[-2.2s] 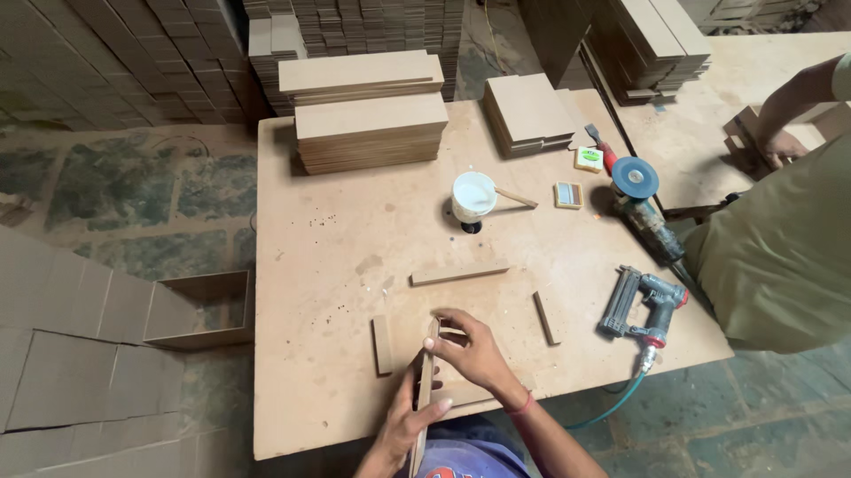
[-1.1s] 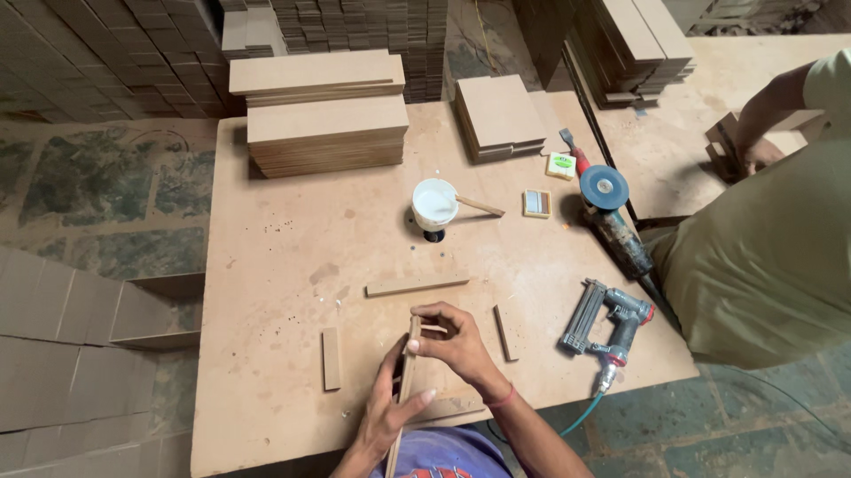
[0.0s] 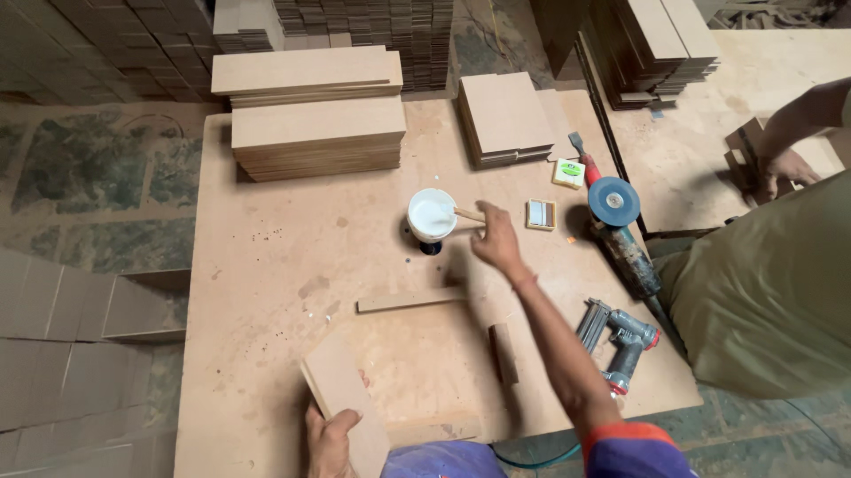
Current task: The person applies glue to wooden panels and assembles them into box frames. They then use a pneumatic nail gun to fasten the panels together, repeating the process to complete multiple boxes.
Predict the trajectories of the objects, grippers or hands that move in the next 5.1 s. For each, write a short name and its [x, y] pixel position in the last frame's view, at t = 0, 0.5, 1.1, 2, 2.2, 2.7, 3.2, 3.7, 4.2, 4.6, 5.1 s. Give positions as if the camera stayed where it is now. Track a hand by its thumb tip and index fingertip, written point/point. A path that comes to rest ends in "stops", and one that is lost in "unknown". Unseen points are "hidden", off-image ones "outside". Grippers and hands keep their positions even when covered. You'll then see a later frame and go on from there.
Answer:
short MDF side panel: [348, 402] [341, 413] [340, 390] [335, 388] [334, 387] [342, 389] [333, 395] [324, 416] hidden hidden hidden
short MDF side panel: [339, 406] [334, 419] [333, 393] [330, 392] [329, 390] [335, 391] [327, 395] [319, 416] [312, 423] [324, 428] [323, 422]
wooden glue spreader stick: [468, 215] [473, 214] [490, 213] [470, 225] [450, 234] [351, 385] [301, 473] [291, 477] [324, 445] [365, 426] outside
left hand: [353, 414]/[348, 372] [348, 423]/[342, 382] [349, 408]/[341, 371] [346, 417]/[339, 376] [345, 415]/[339, 373] [345, 422]/[344, 369] [340, 438]/[336, 383] [323, 457]/[318, 394] [322, 447]/[313, 396] [317, 459]/[337, 400] [327, 452]/[334, 397]
right hand: [476, 231]/[478, 201] [479, 224]/[473, 214] [478, 220]/[475, 219] [454, 229]/[456, 226] [446, 233]/[447, 237] [381, 370]/[369, 352] [356, 437]/[343, 416] [357, 446]/[338, 419] [393, 418]/[367, 398] [444, 405]/[399, 386] outside/[411, 473]

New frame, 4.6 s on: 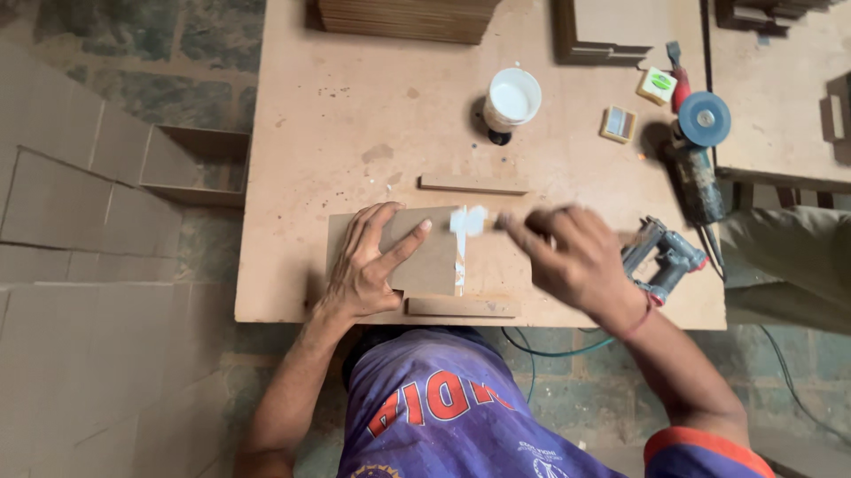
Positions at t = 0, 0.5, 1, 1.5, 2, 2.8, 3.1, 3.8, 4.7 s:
short MDF side panel: hidden hidden hidden hidden hidden [449, 232] [426, 235] [373, 199] [381, 198]
short MDF side panel: [406, 252] [405, 247] [346, 239] [347, 239] [340, 223] [442, 228] hidden hidden hidden
wooden glue spreader stick: [508, 224] [502, 312] [449, 247] [454, 279] [429, 326] [514, 191] [486, 175] [456, 232] [477, 272]
left hand: [392, 281]/[426, 225] [403, 276]/[425, 221] [327, 241]/[342, 192] [322, 247]/[332, 193] [332, 232]/[346, 175] [397, 262]/[385, 192] [400, 253]/[412, 233] [357, 217]/[354, 210] [364, 213]/[363, 210]
right hand: [541, 239]/[504, 212] [531, 312]/[499, 295] [448, 257]/[446, 232] [474, 303]/[452, 274] [470, 341]/[436, 310] [475, 195]/[512, 175] [470, 175]/[477, 171] [454, 245]/[449, 217] [481, 276]/[467, 253]

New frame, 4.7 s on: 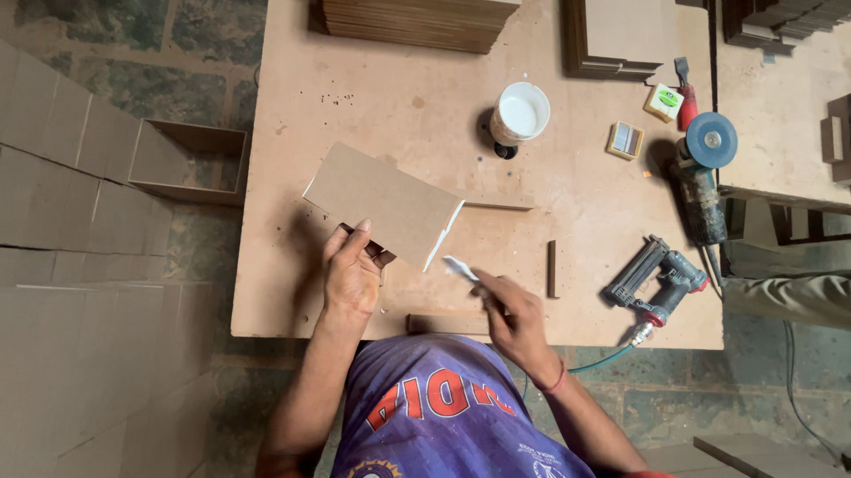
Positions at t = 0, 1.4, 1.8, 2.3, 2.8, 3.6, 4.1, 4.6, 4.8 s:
short MDF side panel: [384, 206] [312, 234] [315, 245] [467, 248] [548, 269] [546, 271] [541, 276] stops
short MDF side panel: hidden hidden [295, 265] [386, 229] [321, 279] [365, 264] [365, 269] [366, 269] [364, 257]
wooden glue spreader stick: [479, 281] [534, 131] [540, 91] [551, 120] stops
long MDF panel: outside outside outside outside outside outside outside outside [406, 65]
left hand: [367, 221]/[365, 217] [321, 264]/[305, 244] [334, 277]/[304, 261] [372, 253]/[380, 257] [317, 265]/[351, 234] [363, 268]/[355, 233] [362, 280]/[352, 252] [365, 283]/[356, 257] [366, 267]/[350, 241]
right hand: [484, 293]/[472, 269] [535, 140]/[521, 123] [510, 79]/[517, 79] [486, 258]/[479, 244] [553, 270]/[564, 280] [549, 247]/[584, 232] [412, 54]/outside [403, 59]/[396, 31] [433, 122]/[433, 115]

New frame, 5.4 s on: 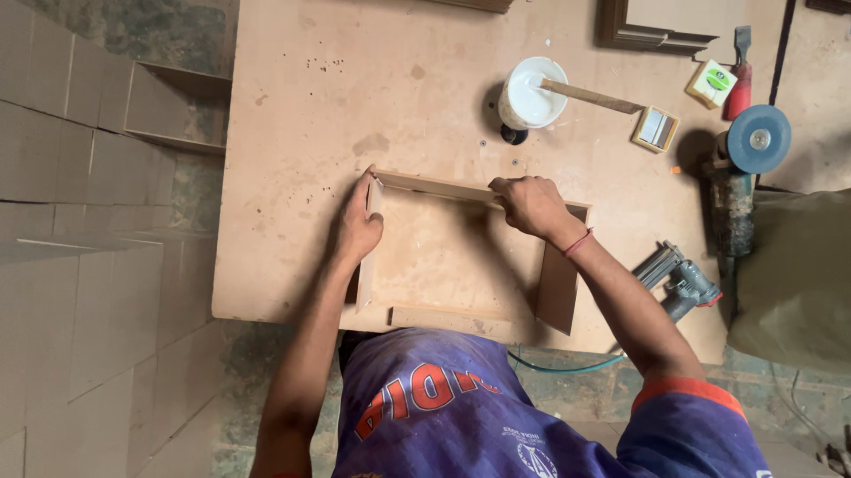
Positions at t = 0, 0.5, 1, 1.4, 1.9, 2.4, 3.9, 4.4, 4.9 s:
short MDF side panel: [560, 276] [560, 276] [532, 258] [547, 265] [558, 265] [553, 270] [563, 286] stops
short MDF side panel: [370, 239] [370, 237] [372, 234] [374, 234] [373, 233] [368, 238] [356, 237] [396, 264] [394, 275]
long MDF panel: [479, 195] [481, 192] [482, 186] [483, 185] [480, 186] [474, 190] [482, 227] stops
long MDF panel: hidden hidden hidden hidden hidden hidden [492, 72] [493, 396] [480, 368]
left hand: [370, 218]/[369, 167] [373, 214]/[372, 169] [380, 202]/[387, 157] [382, 202]/[390, 157] [384, 203]/[387, 157] [380, 202]/[375, 160] [324, 188]/[313, 166] [377, 318]/[402, 281] [368, 368]/[406, 320]
right hand: [504, 201]/[497, 190] [503, 202]/[494, 195] [567, 236]/[608, 237] [574, 222]/[590, 196] [575, 217]/[582, 194] [563, 219]/[582, 197] [460, 115]/[491, 87] [497, 404]/[520, 399] [490, 377]/[508, 370]

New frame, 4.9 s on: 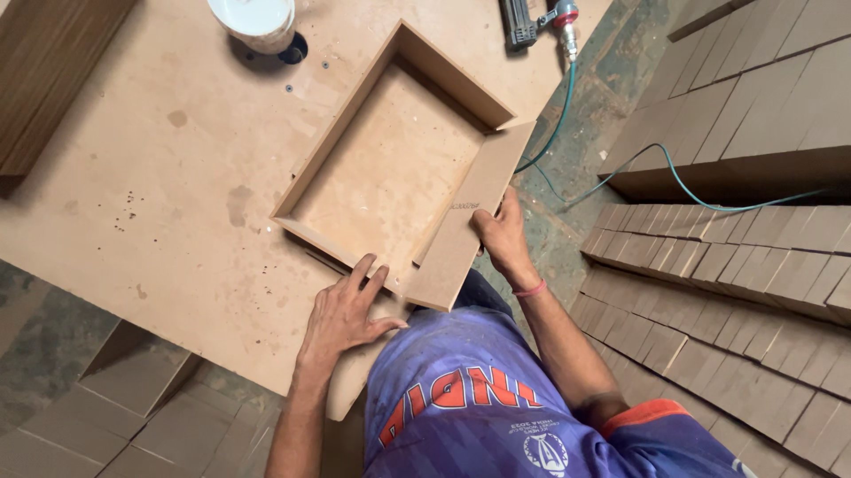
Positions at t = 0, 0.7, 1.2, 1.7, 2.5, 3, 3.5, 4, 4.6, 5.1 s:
short MDF side panel: [455, 77] [455, 77] [455, 77] [455, 77] [455, 77] [439, 102] [441, 109] [438, 109] [450, 108] [457, 113]
short MDF side panel: [335, 256] [336, 264] [336, 263] [344, 260] [363, 256] [430, 263] stops
long MDF panel: [471, 215] [469, 212] [472, 210] [477, 211] [483, 212] [451, 245] stops
grey pneumatic nail gun: [536, 19] [536, 19] [536, 19] [536, 19] [536, 19] [536, 19] [536, 19] [536, 19] [536, 19] [557, 16]
left hand: [406, 328]/[382, 268] [408, 318]/[385, 287] [403, 311]/[388, 289] [408, 309]/[394, 286] [447, 286]/[417, 253] [539, 146]/[511, 114] [528, 142]/[506, 120] [525, 143]/[502, 109] [522, 143]/[504, 112] [517, 145]/[499, 112]
right hand: [479, 213]/[484, 189] [464, 212]/[476, 184] [461, 212]/[483, 188] [453, 244]/[469, 196] [559, 136]/[554, 121] [524, 145]/[520, 141] [514, 143]/[511, 135] [518, 138]/[513, 135] [554, 55]/[549, 35] [578, 34]/[562, 21]

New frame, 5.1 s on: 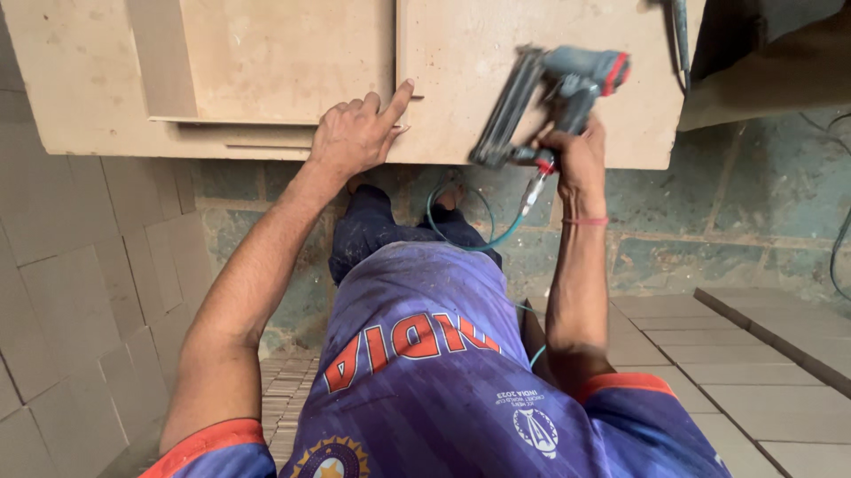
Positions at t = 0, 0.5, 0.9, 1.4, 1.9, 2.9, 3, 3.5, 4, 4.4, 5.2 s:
short MDF side panel: [399, 46] [399, 52] [401, 51] [400, 48] [400, 45] [410, 77] stops
long MDF panel: [275, 123] [275, 126] [278, 127] [277, 126] [281, 129] [294, 139] stops
grey pneumatic nail gun: [552, 100] [466, 147] [464, 149] [466, 150] [469, 151] [456, 148] [457, 187] [445, 197] stops
left hand: [400, 131]/[409, 79] [398, 134]/[410, 81] [400, 135]/[412, 84] [405, 134]/[411, 81] [395, 126]/[407, 82] [376, 151]/[383, 134] [396, 171]/[402, 169] [426, 185]/[417, 183] stops
right hand: [547, 135]/[554, 112] [473, 165]/[465, 157] [471, 169]/[464, 159] [473, 176]/[465, 162] [475, 180]/[466, 162] [467, 179]/[489, 120] [460, 225]/[464, 157] [465, 244]/[448, 189] [466, 245]/[449, 189] stops

